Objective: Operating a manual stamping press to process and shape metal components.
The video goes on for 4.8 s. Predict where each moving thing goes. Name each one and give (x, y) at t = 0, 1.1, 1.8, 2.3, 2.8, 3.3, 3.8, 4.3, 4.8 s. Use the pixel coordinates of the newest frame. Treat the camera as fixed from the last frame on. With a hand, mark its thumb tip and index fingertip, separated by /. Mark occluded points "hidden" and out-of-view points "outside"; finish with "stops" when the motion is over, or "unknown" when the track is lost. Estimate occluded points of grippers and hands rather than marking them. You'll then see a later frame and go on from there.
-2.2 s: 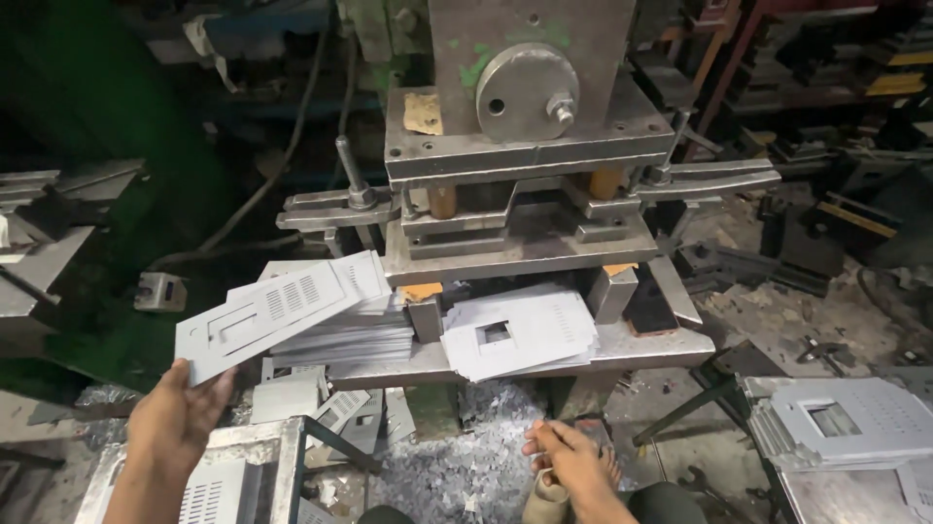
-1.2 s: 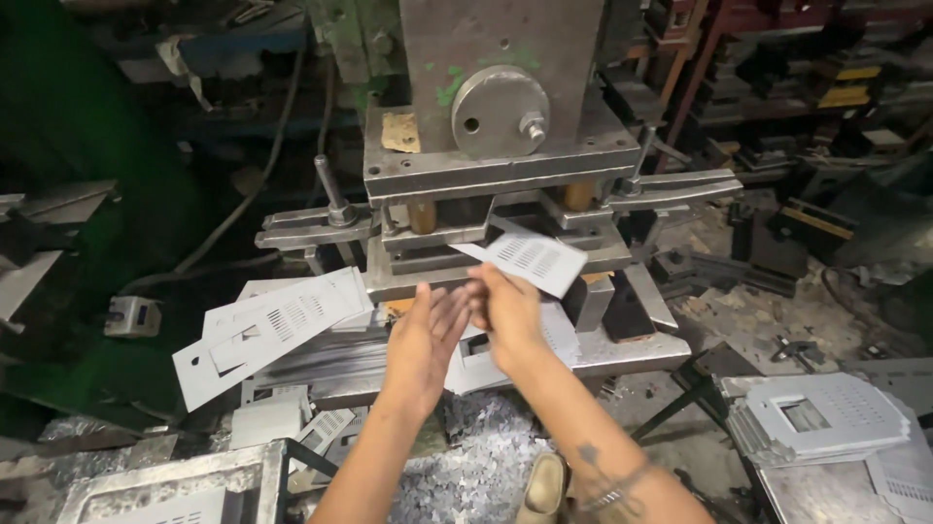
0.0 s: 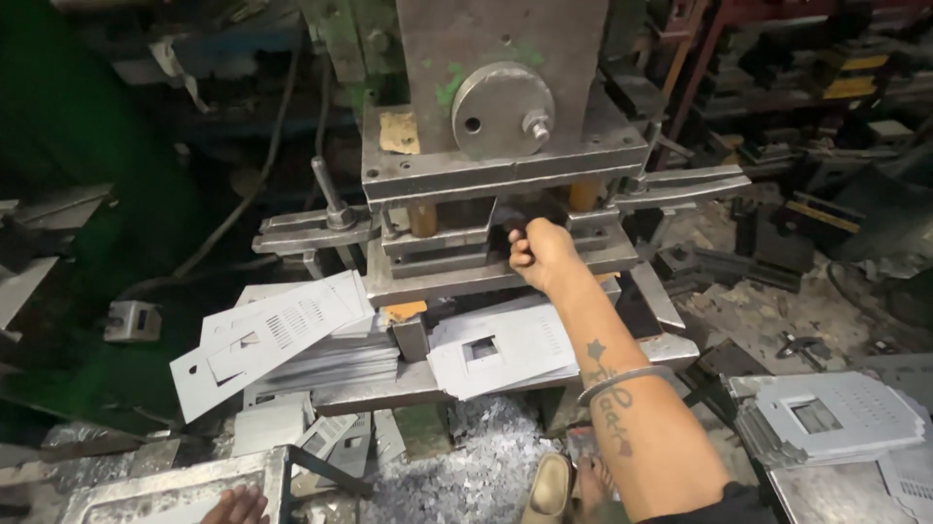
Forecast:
grey slotted metal plate: (522, 214) (517, 219) (516, 316) (508, 344) (508, 344) (508, 344) (508, 344) (508, 344) hidden
grey slotted metal plate: (270, 339) (238, 359) (225, 375) (495, 278) (520, 215) (527, 214) (524, 215) (521, 220) (520, 313)
grey slotted metal plate: hidden (290, 321) (290, 321) (290, 321) (290, 321) (290, 321) (290, 321) (290, 321) (181, 367)
left hand: (229, 478)/(251, 471) (163, 445)/(171, 432) (146, 461)/(157, 455) (412, 318)/(426, 316) (363, 410)/(374, 404) (190, 435)/(219, 436) (209, 389)/(220, 387) (224, 367)/(238, 373) (95, 440)/(114, 426)
right hand: (526, 234)/(520, 228) (511, 240)/(502, 242) (543, 344)/(538, 353) (512, 325)/(497, 328) (510, 237)/(499, 241) (523, 235)/(514, 230) (521, 237)/(511, 235) (521, 238)/(509, 230) (559, 339)/(551, 347)

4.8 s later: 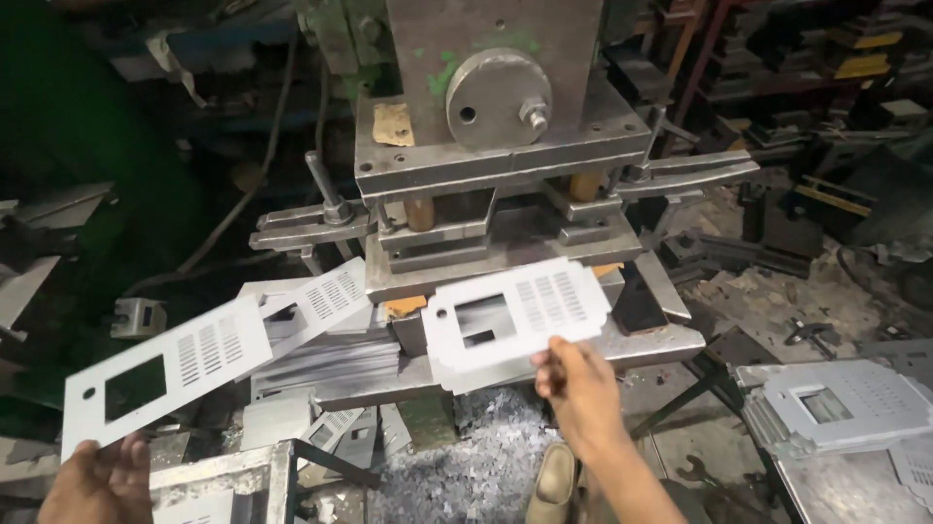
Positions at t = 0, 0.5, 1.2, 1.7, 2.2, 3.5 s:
grey slotted metal plate: (516, 311) (502, 343) (502, 343) (502, 343) (502, 343) hidden
grey slotted metal plate: (171, 371) (489, 284) (515, 207) (523, 206) (518, 206) (497, 342)
grey slotted metal plate: (303, 309) (303, 309) (303, 309) (303, 309) (303, 309) (282, 325)
left hand: (85, 446)/(105, 431) (411, 323)/(427, 321) unknown
right hand: (556, 339)/(548, 347) (521, 343)/(506, 335) (513, 226)/(500, 231) (514, 231)/(504, 230) (513, 232)/(501, 232) (534, 373)/(525, 387)

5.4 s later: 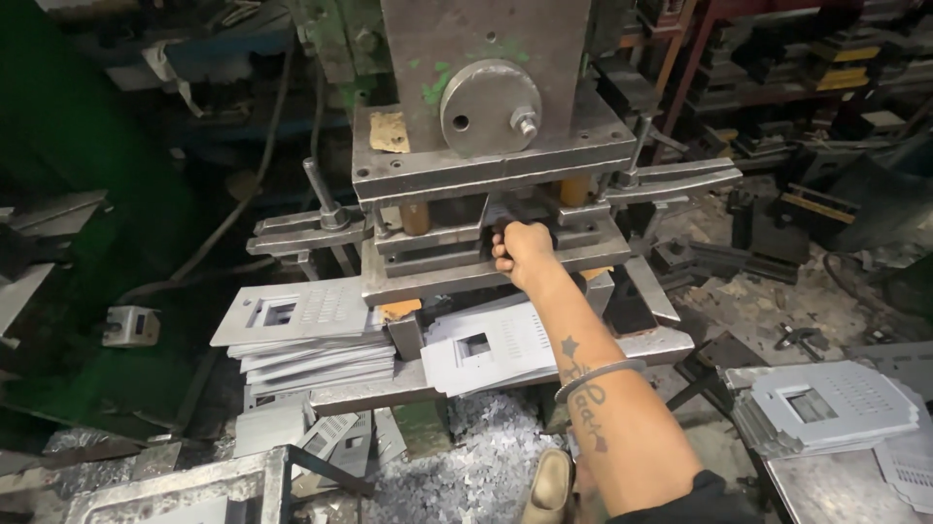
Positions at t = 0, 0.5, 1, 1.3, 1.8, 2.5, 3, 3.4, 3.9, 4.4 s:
grey slotted metal plate: (510, 210) (515, 215) (502, 250) (506, 332) (511, 337) hidden hidden hidden hidden hidden
stack of notched metal plates: (496, 349) (496, 349) (496, 349) (496, 349) (503, 343) (516, 385) (531, 455) (513, 484) (518, 324) (515, 323)
right hand: (505, 231)/(500, 229) (511, 232)/(505, 229) (528, 255)/(527, 263) (539, 365)/(533, 378) (556, 423)/(545, 442) (535, 364)/(524, 361) (547, 434)/(529, 440) (525, 493)/(525, 462) (504, 356)/(505, 307) (499, 346)/(500, 284)

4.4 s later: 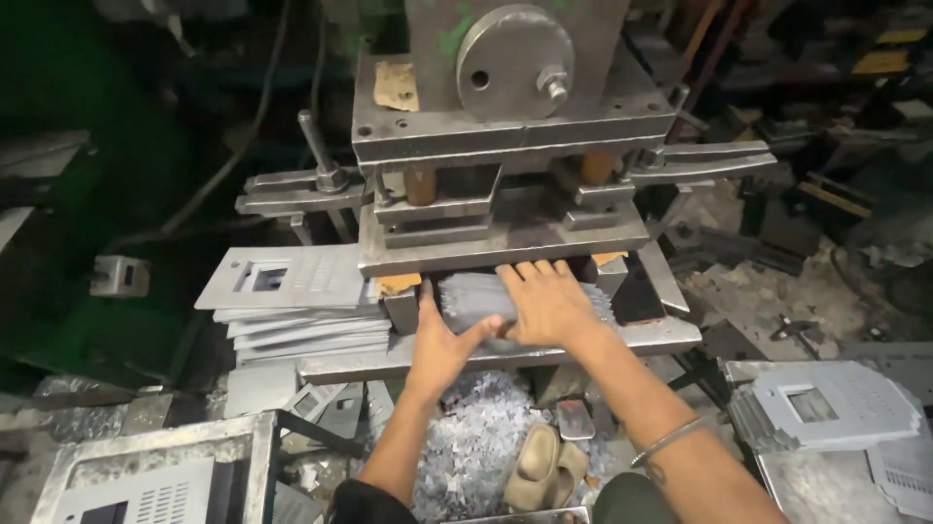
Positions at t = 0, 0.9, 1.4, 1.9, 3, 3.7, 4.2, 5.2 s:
stack of notched metal plates: (518, 306) (522, 304) (530, 307) (566, 297) (542, 286) (658, 393) (586, 353) (536, 346)
left hand: (497, 318)/(428, 274) (483, 318)/(441, 276) (484, 330)/(454, 282) (485, 323)/(454, 288) (479, 327)/(449, 294) (544, 367)/(518, 321) (497, 366)/(511, 377) (446, 398)/(454, 384)
right hand: (500, 329)/(504, 263) (554, 346)/(595, 294) (570, 338)/(591, 302) (576, 332)/(599, 293) (514, 336)/(523, 295) (560, 410)/(562, 379) (541, 335)/(536, 337) (512, 283)/(534, 350)

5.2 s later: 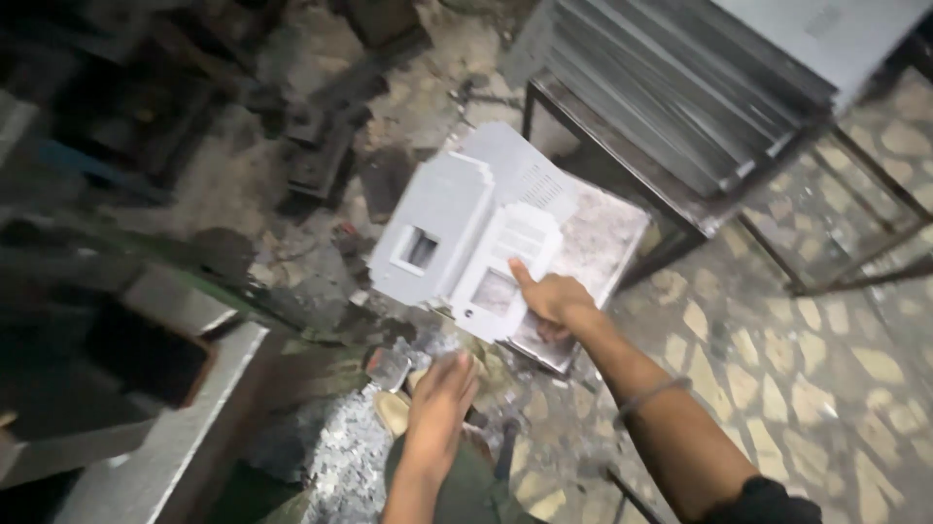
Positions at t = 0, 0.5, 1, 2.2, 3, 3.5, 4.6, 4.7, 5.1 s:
stack of notched metal plates: (506, 272) (684, 453) (684, 453) (684, 453) (684, 453) (684, 453) hidden hidden hidden
grey slotted metal plate: (294, 257) (294, 257) (303, 224) (270, 264) (426, 247) (502, 154) stops
grey slotted metal plate: hidden hidden hidden hidden (238, 274) (255, 276) (264, 268) stops
left hand: (453, 366)/(461, 355) (226, 418)/(254, 421) (221, 229)/(224, 235) (211, 307)/(233, 328) (319, 284)/(346, 281) (341, 253)/(307, 232) (324, 298)/(289, 248) stops
right hand: (515, 259)/(537, 323) (689, 431)/(691, 451) (678, 418)/(670, 442) (519, 433)/(521, 448) (453, 313)/(437, 311) (491, 179)/(482, 174) stops

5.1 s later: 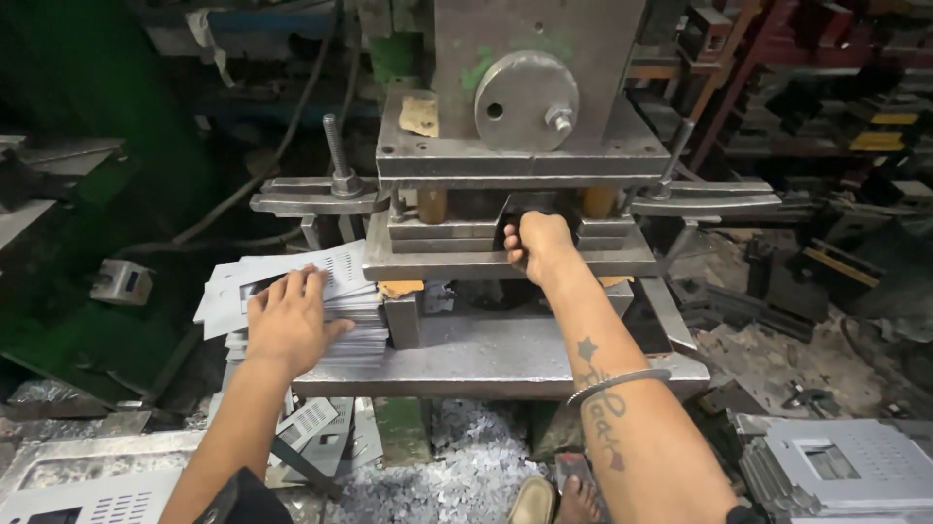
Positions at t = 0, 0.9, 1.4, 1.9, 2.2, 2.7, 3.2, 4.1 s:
grey slotted metal plate: (536, 205) (506, 348) stops
grey slotted metal plate: (284, 288) (251, 292) (450, 333) (528, 249) (538, 209) (537, 193) (536, 200) (532, 200)
left hand: (349, 326)/(321, 272) (254, 311)/(277, 277) (440, 374)/(460, 327) (370, 334)/(317, 265) (371, 349)/(320, 273) stops
right hand: (523, 227)/(514, 222) (530, 375)/(524, 386) (490, 351)/(474, 343) (581, 246)/(574, 253) (550, 235)/(539, 233) (524, 221)/(512, 226) (522, 226)/(516, 224) (523, 218)/(517, 211)

